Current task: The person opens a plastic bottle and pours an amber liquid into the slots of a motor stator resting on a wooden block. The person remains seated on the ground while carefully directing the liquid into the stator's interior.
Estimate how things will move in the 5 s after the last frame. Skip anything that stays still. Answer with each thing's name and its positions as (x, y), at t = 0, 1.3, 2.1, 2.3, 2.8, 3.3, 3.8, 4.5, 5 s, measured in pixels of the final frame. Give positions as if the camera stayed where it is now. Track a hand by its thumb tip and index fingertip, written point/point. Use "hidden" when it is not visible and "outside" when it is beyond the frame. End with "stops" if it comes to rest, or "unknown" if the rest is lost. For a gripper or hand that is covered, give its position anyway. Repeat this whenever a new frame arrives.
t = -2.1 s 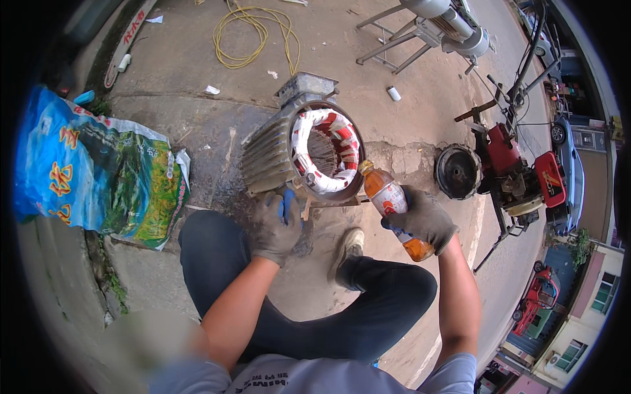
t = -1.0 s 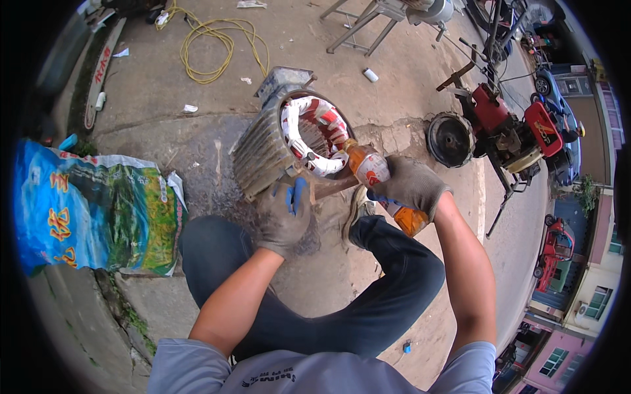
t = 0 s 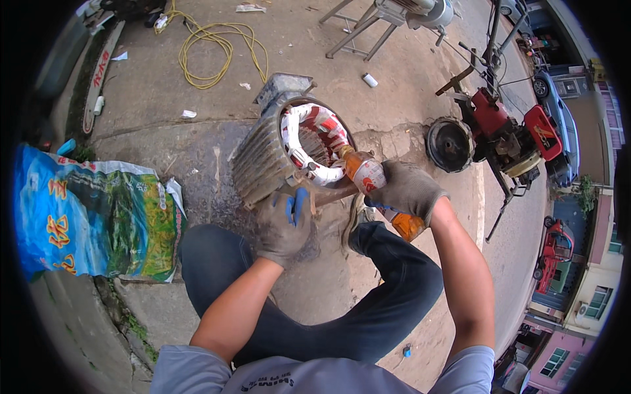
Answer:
plastic bottle of amber liquid: (381, 191) (377, 181) (375, 176) (374, 174) (371, 171) (368, 169) (366, 165) stops
right hand: (371, 201)/(382, 184) (366, 188)/(381, 172) (365, 184)/(378, 167) (364, 180)/(378, 163) (361, 176)/(374, 161) (359, 176)/(371, 157) (358, 170)/(368, 154) stops

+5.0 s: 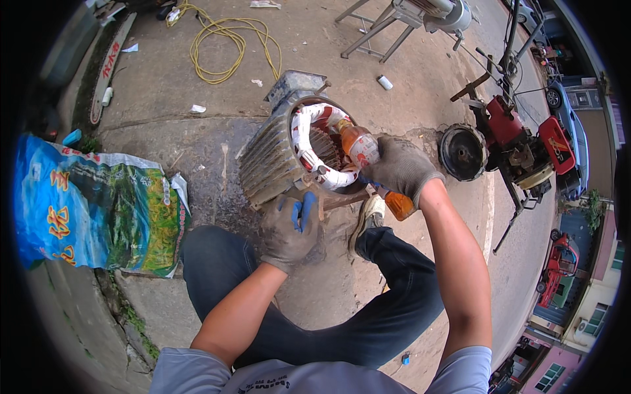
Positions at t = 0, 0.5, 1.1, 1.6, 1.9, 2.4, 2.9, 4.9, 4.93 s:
plastic bottle of amber liquid: (375, 167) (371, 164) (370, 164) (367, 162) (366, 160) (364, 158) (365, 157) (391, 146) (391, 146)
right hand: (365, 175)/(378, 159) (362, 172)/(377, 152) (359, 169)/(375, 153) (357, 168)/(372, 151) (357, 168)/(370, 150) (355, 166)/(367, 144) (356, 164)/(368, 143) (384, 153)/(392, 136) (384, 154)/(393, 137)

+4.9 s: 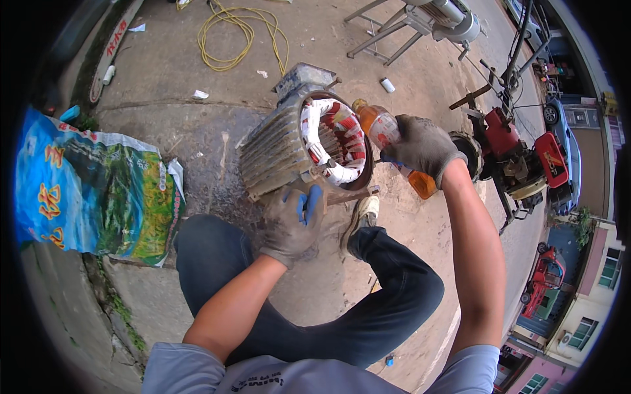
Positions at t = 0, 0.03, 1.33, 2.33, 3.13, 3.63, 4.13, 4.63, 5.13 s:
plastic bottle of amber liquid: (395, 147) (395, 147) (400, 154) (409, 164) (417, 181) (420, 183) (417, 196) (389, 217) (369, 229)
motor stator in finned metal housing: (307, 141) (307, 141) hidden (306, 143) (304, 143) (305, 143) (308, 144) (304, 155) (289, 173)
right hand: (389, 153)/(397, 137) (389, 154)/(397, 138) (392, 164)/(400, 142) (404, 174)/(409, 152) (414, 194)/(415, 170) (414, 197)/(418, 175) (412, 210)/(414, 183) (385, 235)/(381, 199) (371, 255)/(361, 210)

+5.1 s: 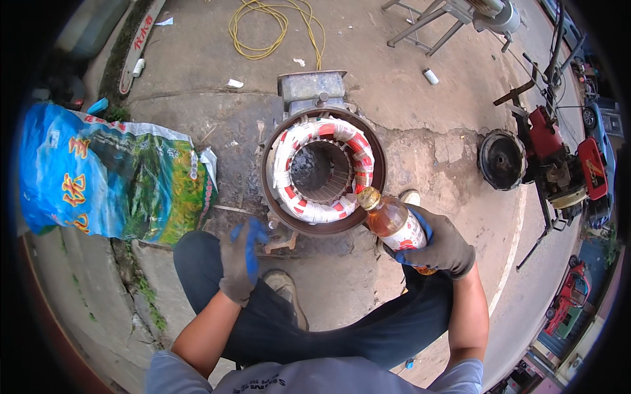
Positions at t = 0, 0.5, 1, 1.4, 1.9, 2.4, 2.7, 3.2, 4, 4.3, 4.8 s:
plastic bottle of amber liquid: (401, 230) (415, 234) (418, 262) (426, 277) (393, 289) (397, 311) (377, 314) (358, 302) (359, 297) (358, 293) (350, 293)
motor stator in finned metal housing: (320, 165) (312, 162) (318, 181) (318, 186) (316, 179) (335, 198) (335, 207) stops
left hand: (245, 219)/(256, 226) (312, 76)/(299, 76) (317, 98)/(303, 86) (324, 122)/(312, 108) (321, 124)/(288, 87) (335, 144)/(296, 111) (332, 150)/(301, 113) (337, 158)/(302, 116) (339, 156)/(307, 114) (336, 156)/(308, 117) (333, 156)/(301, 115)
right hand: (399, 259)/(395, 209) (412, 263)/(409, 214) (411, 287)/(416, 240) (419, 300)/(423, 255) (384, 309)/(392, 267) (386, 335)/(402, 289) (369, 338)/(384, 291) (352, 328)/(372, 281) (351, 320)/(377, 277) (357, 321)/(377, 274) (347, 324)/(368, 272)

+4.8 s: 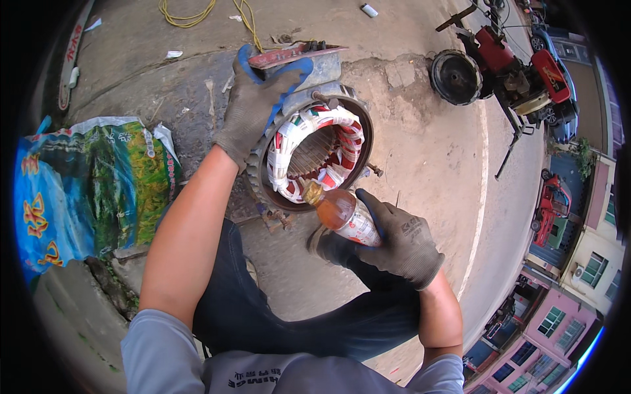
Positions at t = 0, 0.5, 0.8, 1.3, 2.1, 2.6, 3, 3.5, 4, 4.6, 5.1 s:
right hand: (361, 255)/(363, 193) (345, 250)/(357, 192) (357, 254)/(358, 190) (358, 253)/(358, 191) (359, 252)/(361, 191) (358, 252)/(360, 191) (351, 251)/(361, 190) (344, 253)/(360, 192) (346, 253)/(362, 192) (360, 254)/(362, 192) (343, 253)/(362, 194)

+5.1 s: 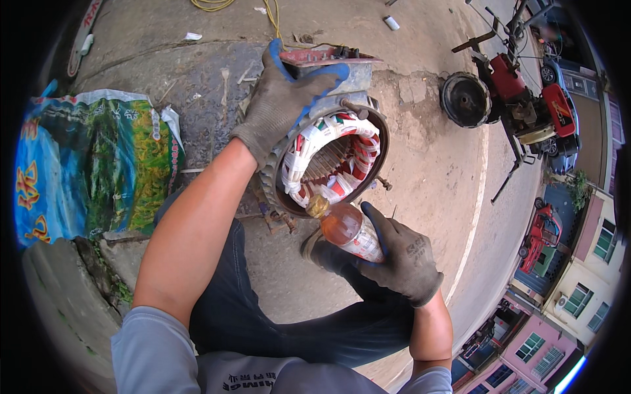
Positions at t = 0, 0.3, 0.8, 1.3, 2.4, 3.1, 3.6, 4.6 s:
right hand: (346, 262)/(370, 206) (362, 269)/(367, 206) (363, 270)/(370, 209) (365, 273)/(372, 213) (366, 266)/(375, 207) stops

